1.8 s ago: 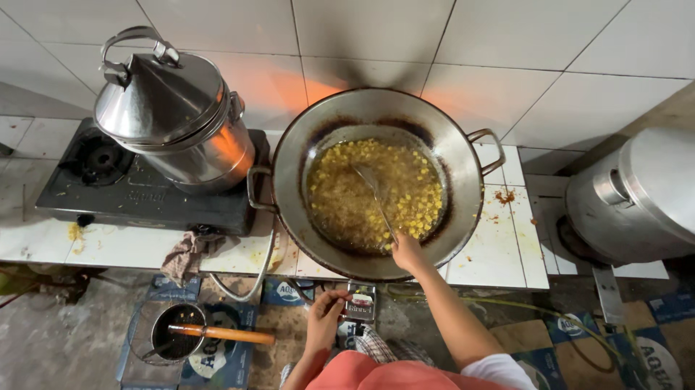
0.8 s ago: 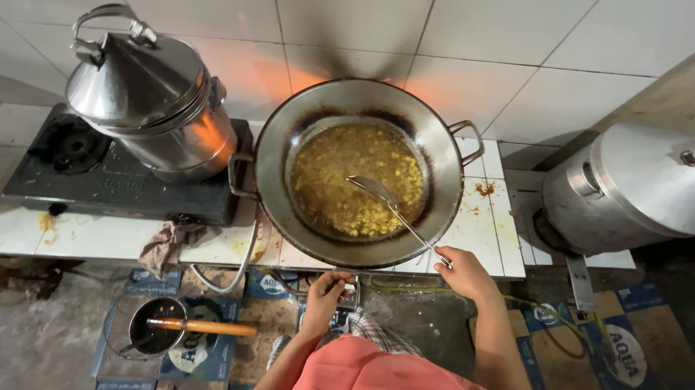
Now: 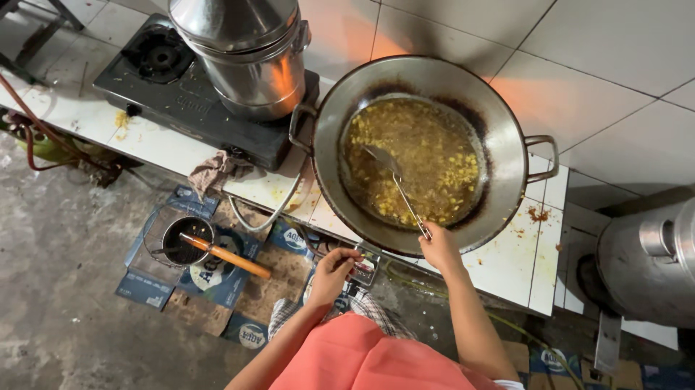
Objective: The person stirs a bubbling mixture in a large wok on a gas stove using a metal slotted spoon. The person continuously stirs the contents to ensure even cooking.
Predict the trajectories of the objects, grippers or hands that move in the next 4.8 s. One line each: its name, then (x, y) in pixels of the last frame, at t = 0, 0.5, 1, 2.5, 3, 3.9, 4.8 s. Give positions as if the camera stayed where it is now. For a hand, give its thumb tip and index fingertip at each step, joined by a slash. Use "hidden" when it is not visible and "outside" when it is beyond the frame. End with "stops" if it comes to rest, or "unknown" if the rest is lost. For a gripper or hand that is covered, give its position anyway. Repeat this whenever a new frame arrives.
metal slotted spoon: (395, 180) (398, 173) (413, 176) (480, 189) (477, 191) (406, 183) (472, 184)
left hand: (351, 259)/(357, 254) (353, 256)/(359, 252) (365, 245)/(372, 241) (358, 235)/(364, 231) (356, 237)/(361, 234) (364, 240)/(370, 238) (348, 241)/(354, 239)
right hand: (420, 237)/(423, 223) (412, 228)/(413, 220) (439, 241)/(442, 227) (462, 241)/(472, 232) (456, 241)/(459, 234) (409, 251)/(411, 242) (456, 232)/(462, 226)

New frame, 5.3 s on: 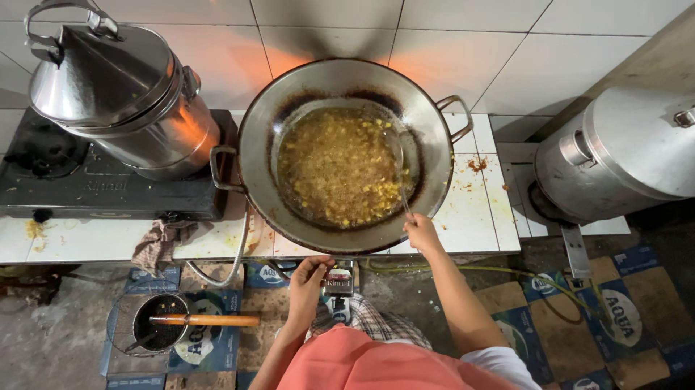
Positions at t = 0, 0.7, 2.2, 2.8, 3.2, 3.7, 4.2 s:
metal slotted spoon: (400, 175) (380, 187) (376, 172) (367, 182) (365, 175) (349, 194) (373, 183)
right hand: (406, 223)/(406, 214) (399, 231)/(395, 223) (392, 229)/(394, 216) (386, 235)/(389, 224) (384, 236)/(386, 224) (379, 254)/(381, 242) (398, 240)/(400, 230)

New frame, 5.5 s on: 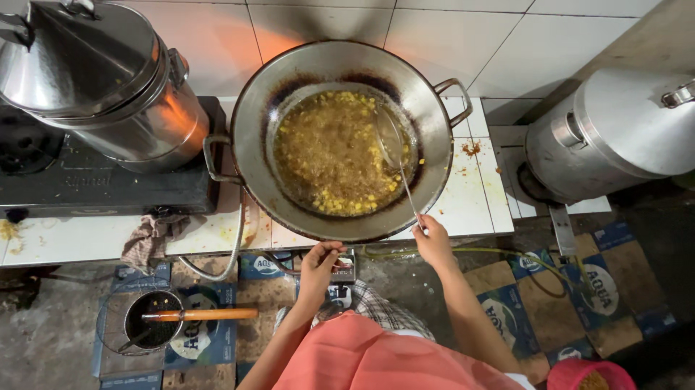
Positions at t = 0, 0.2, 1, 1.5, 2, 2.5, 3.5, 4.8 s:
metal slotted spoon: (400, 163) (377, 157) (402, 176) (429, 165) (411, 177) (368, 184) (366, 179) (369, 200)
right hand: (414, 226)/(417, 217) (396, 213)/(398, 204) (413, 222)/(416, 208) (433, 226)/(438, 217) (420, 231)/(425, 223) (392, 246)/(395, 232) (388, 243)/(391, 229) (389, 254)/(389, 231)

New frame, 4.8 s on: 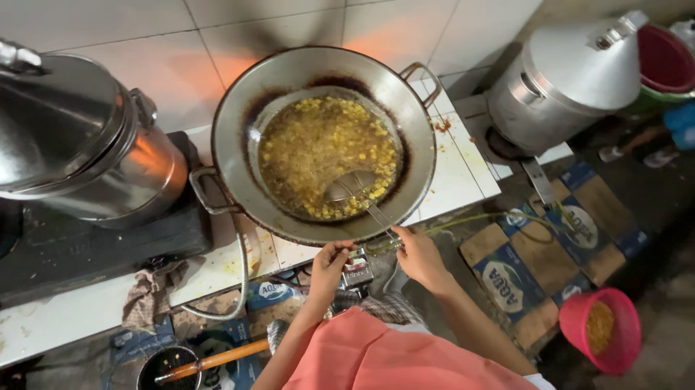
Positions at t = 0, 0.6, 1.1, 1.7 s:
metal slotted spoon: (367, 203) (352, 192) (360, 174) (347, 187)
left hand: (345, 250)/(350, 246) (334, 252)/(338, 246) (329, 256)/(333, 251) (319, 261)/(324, 255)
right hand: (401, 249)/(394, 227) (395, 236)/(383, 213) (424, 219)/(415, 199) (390, 230)/(384, 209)

